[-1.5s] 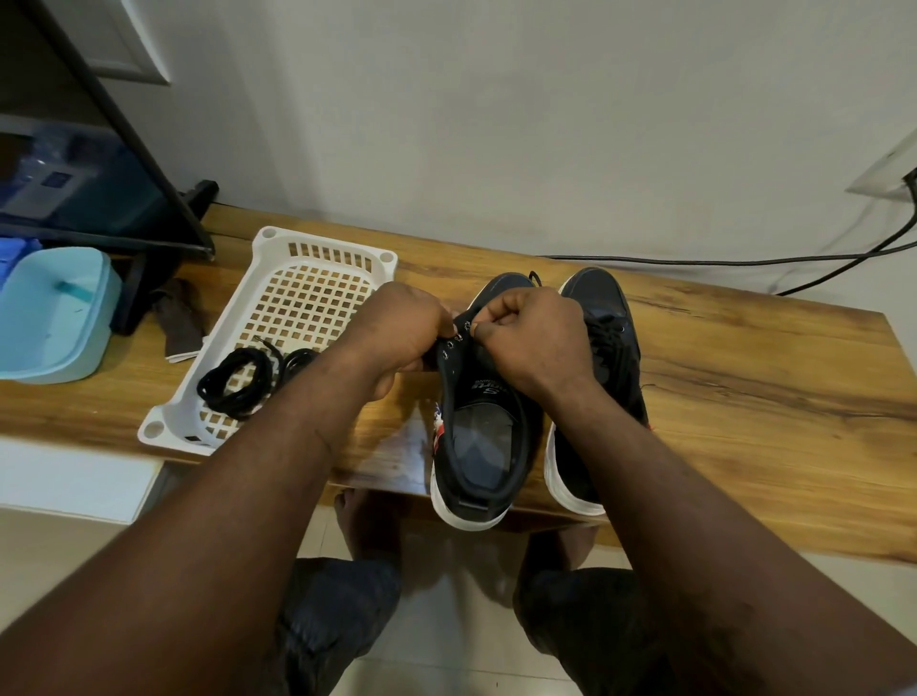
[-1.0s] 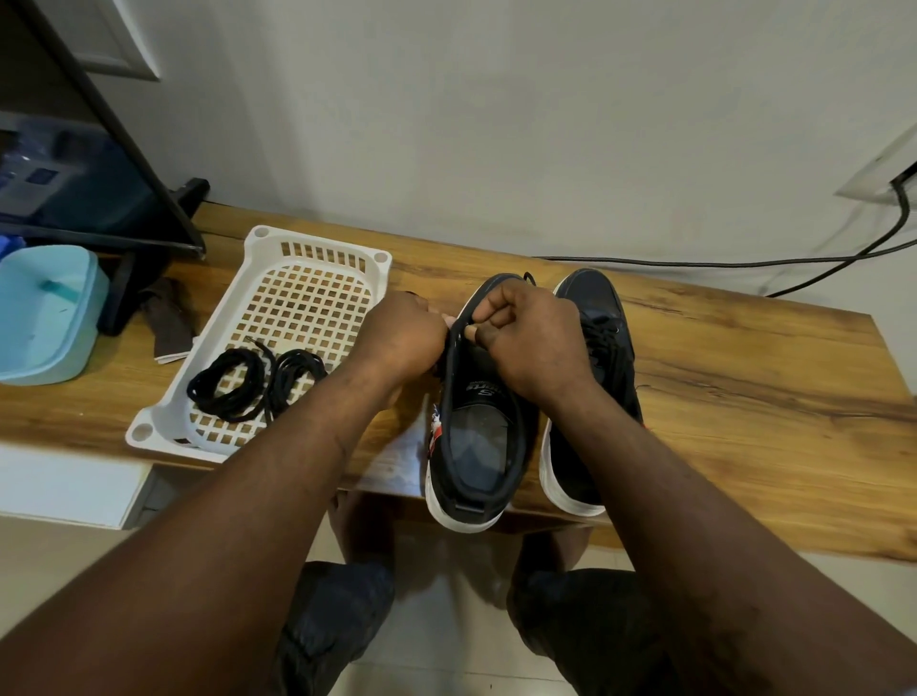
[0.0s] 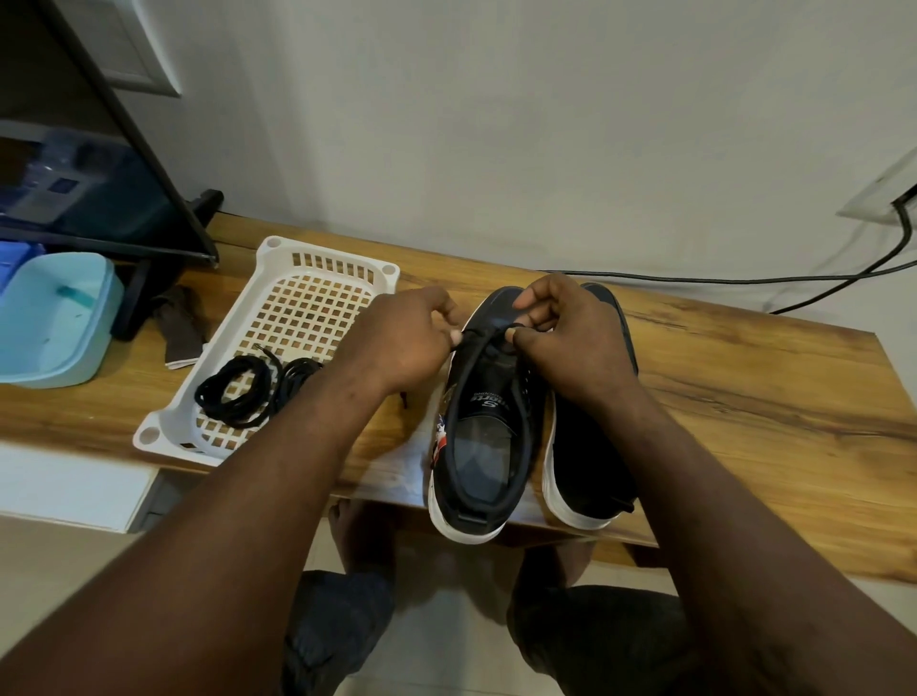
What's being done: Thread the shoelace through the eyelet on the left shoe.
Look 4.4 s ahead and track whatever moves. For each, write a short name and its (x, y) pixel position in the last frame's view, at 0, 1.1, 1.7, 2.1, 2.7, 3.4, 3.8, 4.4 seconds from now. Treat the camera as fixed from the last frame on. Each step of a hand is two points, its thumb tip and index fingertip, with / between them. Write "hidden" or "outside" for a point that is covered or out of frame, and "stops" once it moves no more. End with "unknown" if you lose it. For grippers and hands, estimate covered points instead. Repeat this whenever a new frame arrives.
black shoelace: (484, 333) (482, 334) (472, 338) (503, 335) (505, 343) (486, 340) stops
left hand: (453, 336)/(456, 333) (419, 360)/(413, 365) (395, 353)/(396, 354) (480, 340)/(481, 345) (481, 338)/(479, 340) (458, 338)/(471, 336) (468, 332)/(466, 348) (471, 329)/(452, 349)
right hand: (519, 331)/(519, 307) (540, 319)/(534, 294) (542, 320)/(533, 297) (540, 325)/(532, 299) (553, 313)/(541, 297) (505, 337)/(502, 341) stops

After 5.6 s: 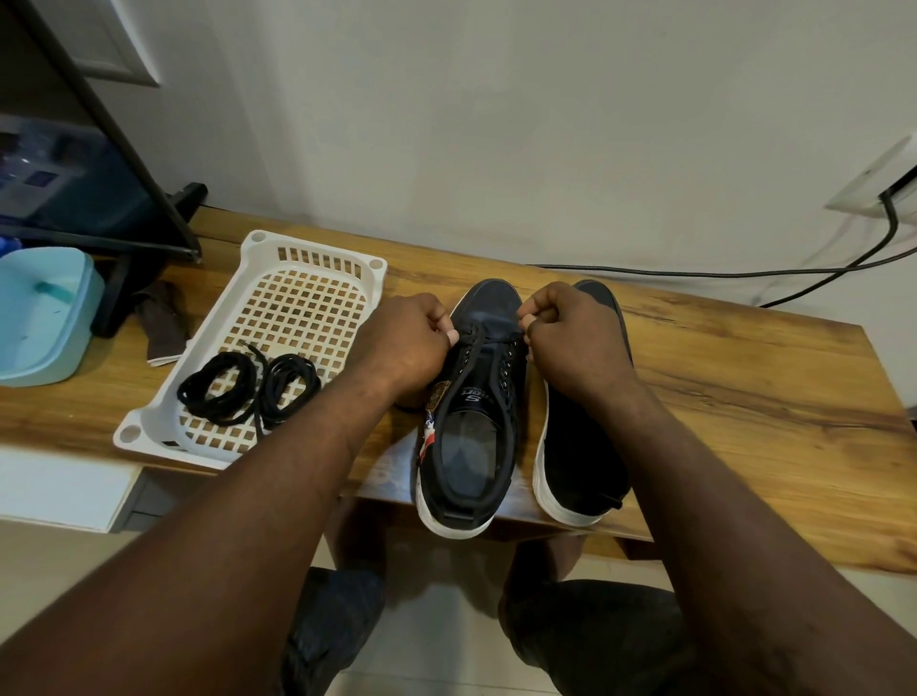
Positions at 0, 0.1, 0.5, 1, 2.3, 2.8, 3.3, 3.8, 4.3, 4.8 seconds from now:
black shoelace: (487, 334) (486, 334) (473, 313) (470, 271) (478, 329) (470, 329) (461, 307) (512, 261) (541, 266) (556, 267)
left hand: (454, 328)/(452, 330) (448, 320)/(446, 324) (458, 288)/(472, 273) (430, 275)/(431, 247) (459, 303)/(451, 318) (449, 304)/(447, 302) (453, 267)/(462, 252) (461, 275)/(484, 247) (491, 301)/(500, 308) (489, 296)/(509, 321)
right hand: (535, 316)/(521, 316) (530, 317)/(521, 317) (481, 315)/(484, 302) (514, 283)/(506, 276) (511, 327)/(506, 324) (507, 332)/(494, 328) (496, 333)/(493, 330) (511, 281)/(511, 289) (582, 247)/(573, 243) (633, 247)/(622, 248)

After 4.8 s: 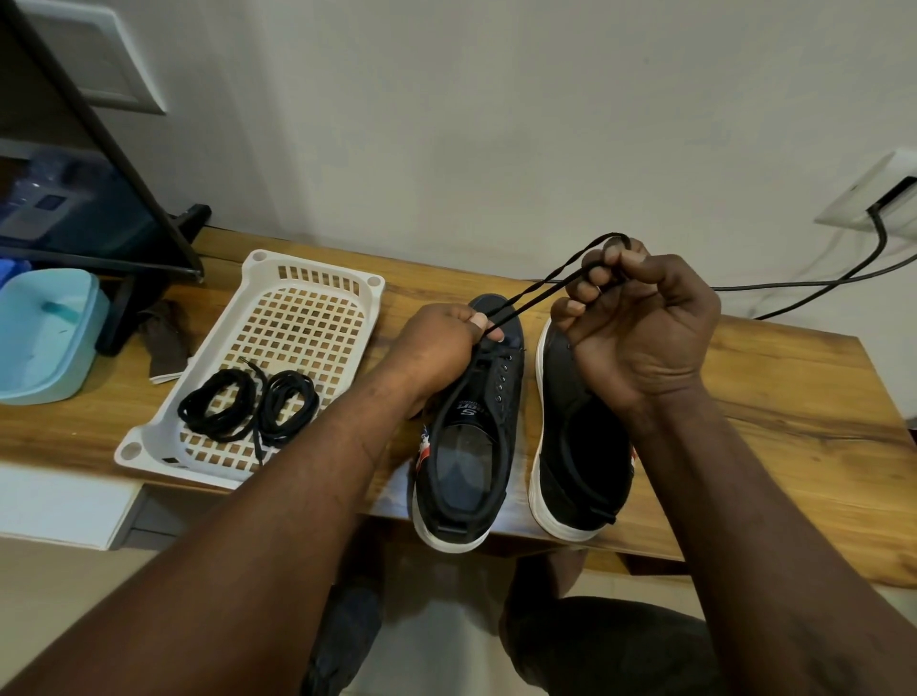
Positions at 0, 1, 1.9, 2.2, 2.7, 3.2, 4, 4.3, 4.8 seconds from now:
black shoelace: (547, 284) (547, 286) (502, 309) (493, 302) (491, 301) (489, 312) (473, 312) (501, 311) (489, 304)
left hand: (483, 313)/(503, 336) (514, 312)/(512, 331) (490, 300)/(491, 315) (428, 322)/(415, 336) (428, 289)/(435, 300) (477, 305)/(480, 315) (431, 311)/(425, 315) (497, 286)/(501, 307) (476, 283)/(473, 295)
right hand: (619, 266)/(609, 266) (627, 276)/(619, 274) (513, 300)/(502, 329) (572, 273)/(566, 287) (579, 304)/(563, 307) (507, 305)/(493, 339) (531, 306)/(516, 312) (516, 315)/(504, 318) (509, 320)/(507, 325)

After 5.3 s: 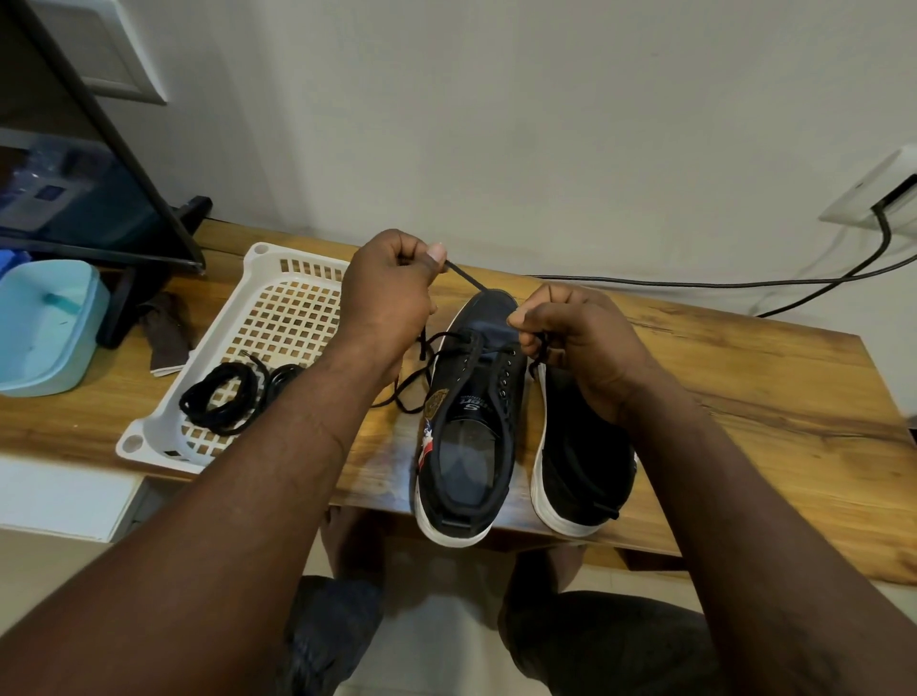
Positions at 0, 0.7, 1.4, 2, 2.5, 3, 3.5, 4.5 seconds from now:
black shoelace: (470, 281) (463, 322) (499, 304) (492, 298) (462, 297) (504, 313) (501, 315) (486, 344)
left hand: (432, 246)/(433, 264) (456, 286)/(457, 277) (476, 282)/(475, 288) (478, 279)/(473, 282) (399, 279)/(397, 284) (501, 291)/(509, 309) (493, 299)/(499, 315) (480, 322)/(487, 326)
right hand: (518, 325)/(519, 327) (519, 330)/(520, 327) (503, 323)/(509, 318) (503, 318)/(499, 323) (518, 311)/(508, 329) (514, 318)/(503, 330) (512, 307)/(521, 315) (490, 362)/(501, 372)

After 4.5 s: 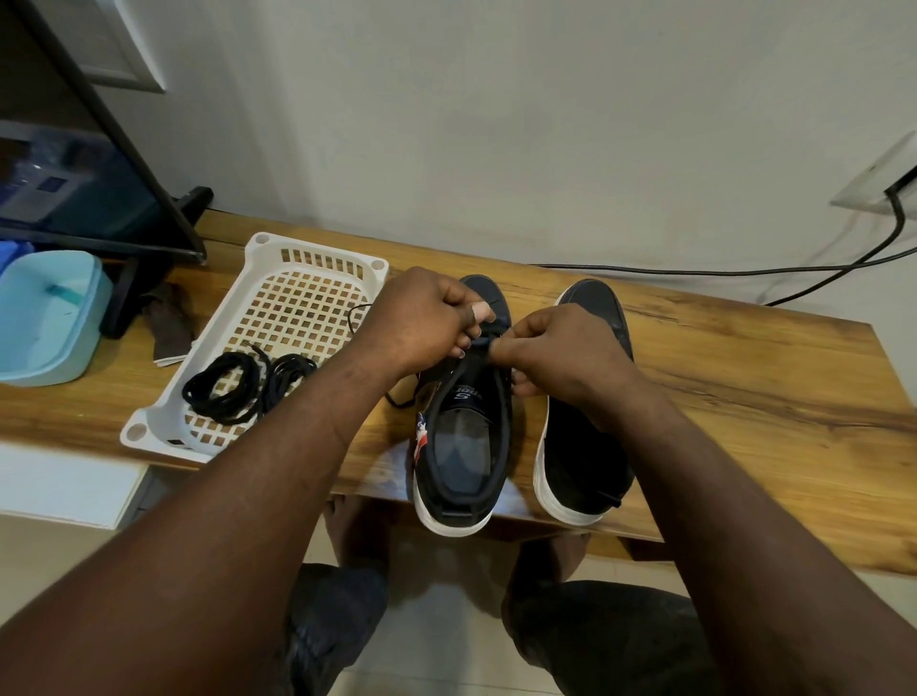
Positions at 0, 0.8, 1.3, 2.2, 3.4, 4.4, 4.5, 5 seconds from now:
black shoelace: (487, 333) (500, 344) (499, 344) (491, 343) (491, 341) (491, 340) (497, 343) (472, 320)
left hand: (482, 311)/(489, 315) (485, 335)/(486, 341) (480, 340)/(479, 350) (482, 337)/(482, 337) (475, 324)/(475, 334) (471, 329)/(475, 332) (467, 335)/(473, 332) (445, 294)/(457, 281)
right hand: (492, 350)/(503, 361) (520, 359)/(504, 362) (510, 351)/(500, 359) (507, 341)/(497, 345) (504, 335)/(498, 330) (505, 335)/(498, 329) (515, 338)/(511, 335) (513, 346)/(510, 332)

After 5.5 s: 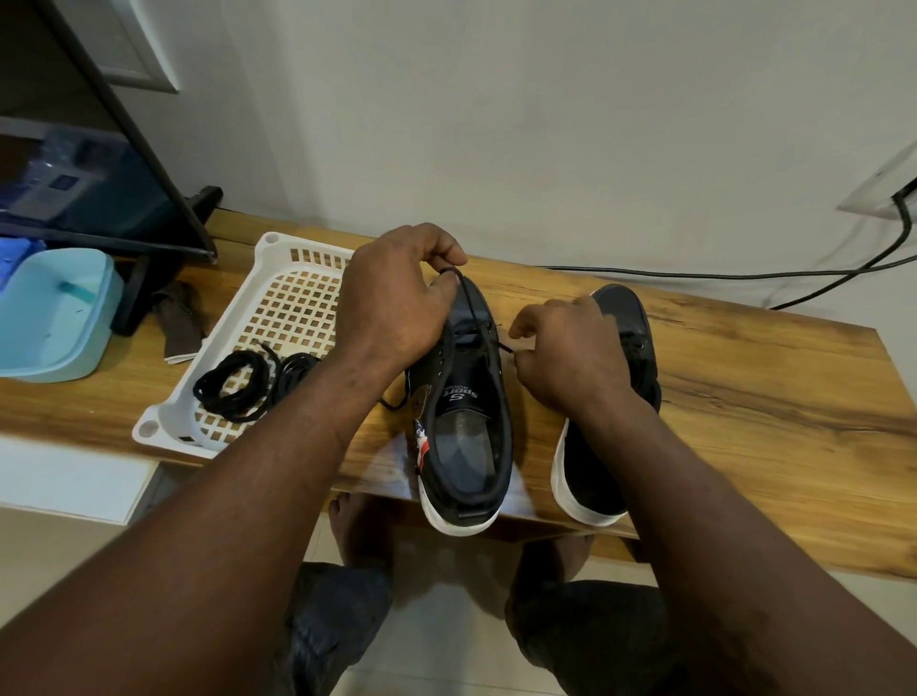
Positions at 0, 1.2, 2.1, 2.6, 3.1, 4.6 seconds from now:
black shoelace: (474, 313) (483, 329) (458, 340) (464, 339) (463, 339) (494, 288)
left hand: (450, 271)/(460, 255) (456, 323)/(464, 314) (414, 331)/(414, 339) (446, 324)/(430, 355) (430, 331)/(420, 348) (493, 262)/(509, 279)
right hand: (518, 346)/(515, 333) (506, 345)/(498, 336) (489, 346)/(498, 350) (501, 337)/(507, 342) (504, 338)/(521, 359) (530, 259)/(519, 248)

